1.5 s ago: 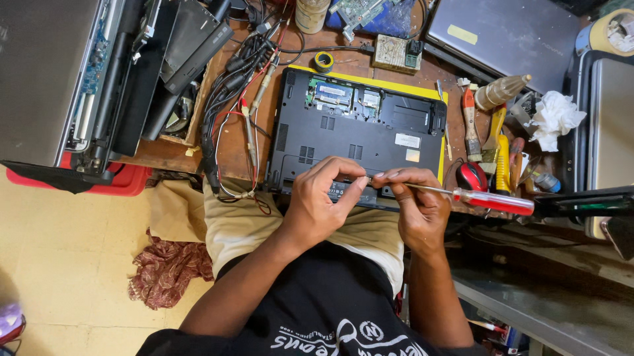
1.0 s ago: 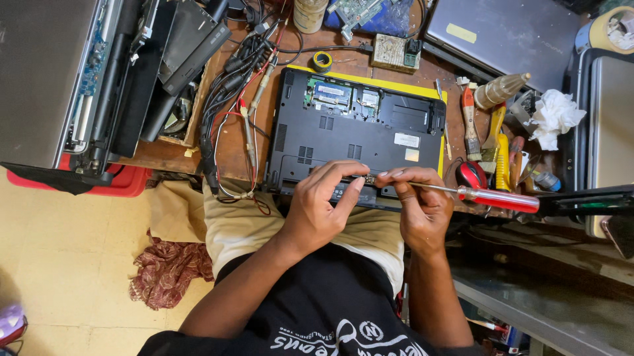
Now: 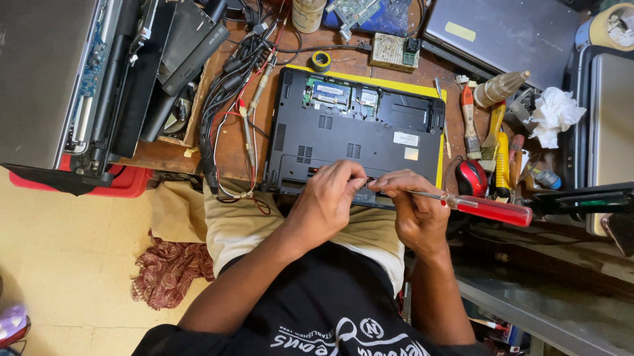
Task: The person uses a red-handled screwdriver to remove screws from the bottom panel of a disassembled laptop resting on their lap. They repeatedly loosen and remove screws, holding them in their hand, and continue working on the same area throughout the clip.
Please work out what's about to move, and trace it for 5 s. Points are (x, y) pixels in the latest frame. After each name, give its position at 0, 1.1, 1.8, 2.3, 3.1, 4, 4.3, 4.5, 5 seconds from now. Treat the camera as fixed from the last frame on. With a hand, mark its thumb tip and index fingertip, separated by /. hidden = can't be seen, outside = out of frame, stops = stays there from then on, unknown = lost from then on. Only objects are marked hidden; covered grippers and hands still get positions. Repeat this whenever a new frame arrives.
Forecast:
red-handled screwdriver: (462, 204) (463, 179) (369, 156) (362, 152) (350, 158) (356, 156) (377, 154) (419, 153) (435, 160)
left hand: (361, 180)/(364, 180) (327, 164)/(339, 162) (315, 172)/(327, 161) (336, 168)/(335, 169) (340, 163)/(346, 173) (344, 161)/(348, 174) (351, 181)/(350, 154) (329, 174)/(339, 161) (344, 189)/(341, 171)
right hand: (384, 184)/(379, 188) (385, 169)/(381, 169) (335, 170)/(337, 172) (324, 173)/(340, 138) (327, 171)/(335, 128) (334, 158)/(335, 145) (360, 154)/(362, 143) (410, 145)/(408, 129) (374, 165)/(370, 161)

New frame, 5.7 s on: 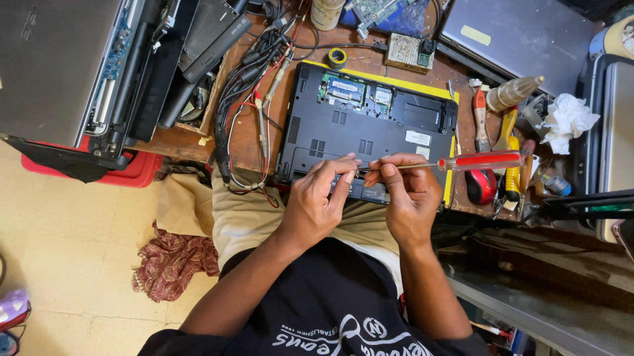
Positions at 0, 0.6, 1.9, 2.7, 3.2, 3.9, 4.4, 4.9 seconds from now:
red-handled screwdriver: (454, 163) (449, 170) (444, 150) (348, 151) (310, 162) (305, 158) (288, 161) (289, 165)
left hand: (351, 173)/(357, 170) (346, 168)/(353, 166) (330, 172)/(330, 166) (292, 160)/(305, 148) (295, 189)/(304, 165) (309, 181)/(310, 174) (290, 174)/(297, 181) (301, 173)/(302, 181)
right hand: (388, 164)/(385, 161) (381, 166)/(380, 164) (380, 157)/(376, 157) (314, 171)/(312, 173) (294, 181)/(301, 174) (291, 172)/(300, 157) (290, 176)/(278, 134) (274, 188)/(265, 147)

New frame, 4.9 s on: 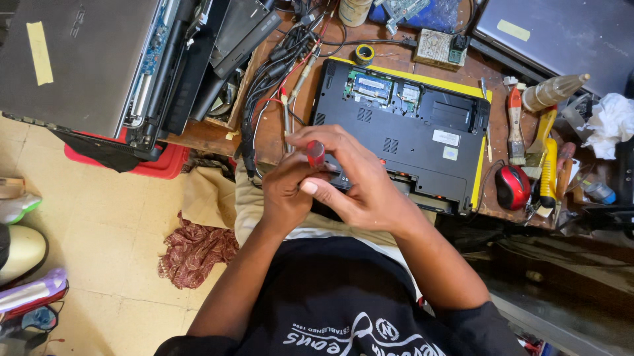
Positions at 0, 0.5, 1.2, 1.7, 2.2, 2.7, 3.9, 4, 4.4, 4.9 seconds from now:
red-handled screwdriver: (316, 159) (316, 162) (449, 139) (465, 157) (471, 160) (472, 166) (477, 181) (474, 181) (488, 179) (508, 194)
left hand: (327, 168)/(327, 177) (324, 165)/(329, 168) (369, 176)/(372, 159) (377, 175)/(385, 165) (386, 176)/(380, 173) (381, 172)/(381, 174) (379, 171)/(380, 168) (376, 171)/(379, 167) (365, 160)/(366, 159) (371, 163)/(375, 156)
right hand: (303, 181)/(295, 140) (309, 169)/(312, 158) (400, 153)/(395, 144) (418, 163)/(416, 159) (418, 162)/(415, 160) (414, 164)/(411, 162) (416, 168)/(417, 169) (415, 169)/(415, 169) (431, 167)/(429, 166) (445, 176)/(448, 179)

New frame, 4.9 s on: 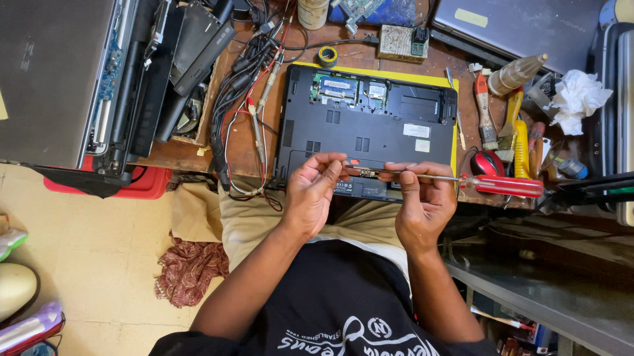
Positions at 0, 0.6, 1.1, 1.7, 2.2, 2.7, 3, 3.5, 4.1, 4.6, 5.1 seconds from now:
red-handled screwdriver: (470, 182) (474, 182) (421, 177) (386, 182) (382, 181) (372, 178) (377, 180) (376, 186) (471, 161) (472, 173) (474, 179)
left hand: (339, 164)/(343, 156) (351, 168)/(354, 163) (331, 166)/(335, 146) (362, 187)/(362, 193) (372, 202)/(372, 183) (361, 183)/(370, 192) (372, 193)/(372, 190) (370, 194)/(377, 189) (370, 192)/(372, 184) (375, 192)/(378, 181) (380, 191)/(378, 182)
right hand: (409, 170)/(412, 172) (409, 172)/(413, 173) (376, 187)/(378, 187) (354, 186)/(374, 195) (366, 187)/(380, 165) (368, 189)/(375, 155) (375, 187)/(381, 160) (363, 189)/(382, 163) (465, 168)/(507, 136) (419, 177)/(418, 174) (415, 176)/(417, 176)

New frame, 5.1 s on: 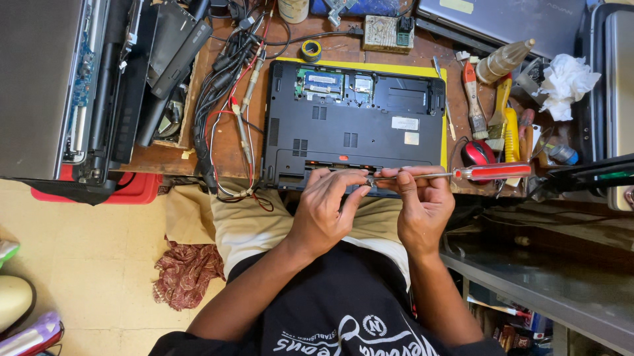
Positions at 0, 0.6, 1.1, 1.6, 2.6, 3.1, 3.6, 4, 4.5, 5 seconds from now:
red-handled screwdriver: (464, 173) (467, 185) (466, 184) (469, 184) (458, 176) (466, 176) (487, 191) (497, 199) (510, 202) (511, 192)
left hand: (369, 189)/(366, 180) (368, 182)/(370, 180) (364, 184)/(372, 183) (361, 185)/(376, 187) (363, 189)/(386, 182) (374, 188)/(382, 187) (356, 170)/(365, 175) (365, 171)/(373, 175) (378, 177)/(387, 177) (398, 202)/(413, 171)
right hand: (404, 172)/(406, 171) (408, 173)/(408, 175) (407, 175)/(409, 176) (412, 176)/(411, 178) (407, 175)/(405, 178) (414, 174)/(413, 176) (438, 177)/(435, 180) (442, 183)/(442, 185) (449, 183)/(449, 186) (448, 186)/(454, 188)

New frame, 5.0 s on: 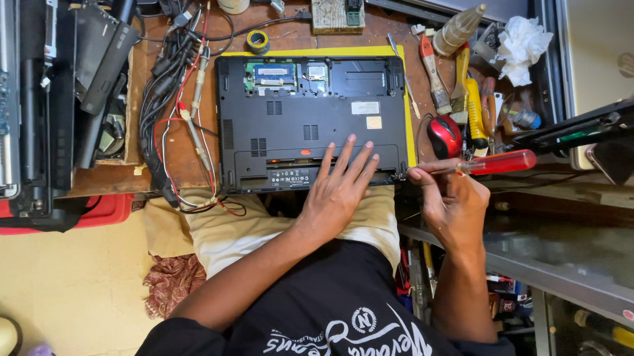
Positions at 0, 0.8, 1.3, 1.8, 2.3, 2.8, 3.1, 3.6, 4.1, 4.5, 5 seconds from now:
red-handled screwdriver: (472, 167) (453, 168) (420, 170) (434, 164) (435, 155) (432, 179) (443, 173) (437, 167) (430, 172) (452, 169) (430, 176)
left hand: (367, 189)/(376, 157) (372, 185)/(383, 158) (403, 179)/(399, 173) (405, 179)/(410, 181) (409, 164)/(419, 184) (411, 179)/(413, 187) (413, 177)/(421, 191) (412, 168)/(413, 185) (409, 178)/(409, 187) (359, 172)/(389, 139) (362, 178)/(386, 139)
right hand: (410, 168)/(416, 170) (401, 175)/(408, 176) (398, 175)/(403, 173) (422, 169)/(428, 144) (424, 175)/(451, 121) (411, 165)/(450, 163) (436, 170)/(435, 141) (428, 170)/(427, 150) (425, 176)/(470, 146) (426, 164)/(498, 151) (408, 173)/(467, 164)

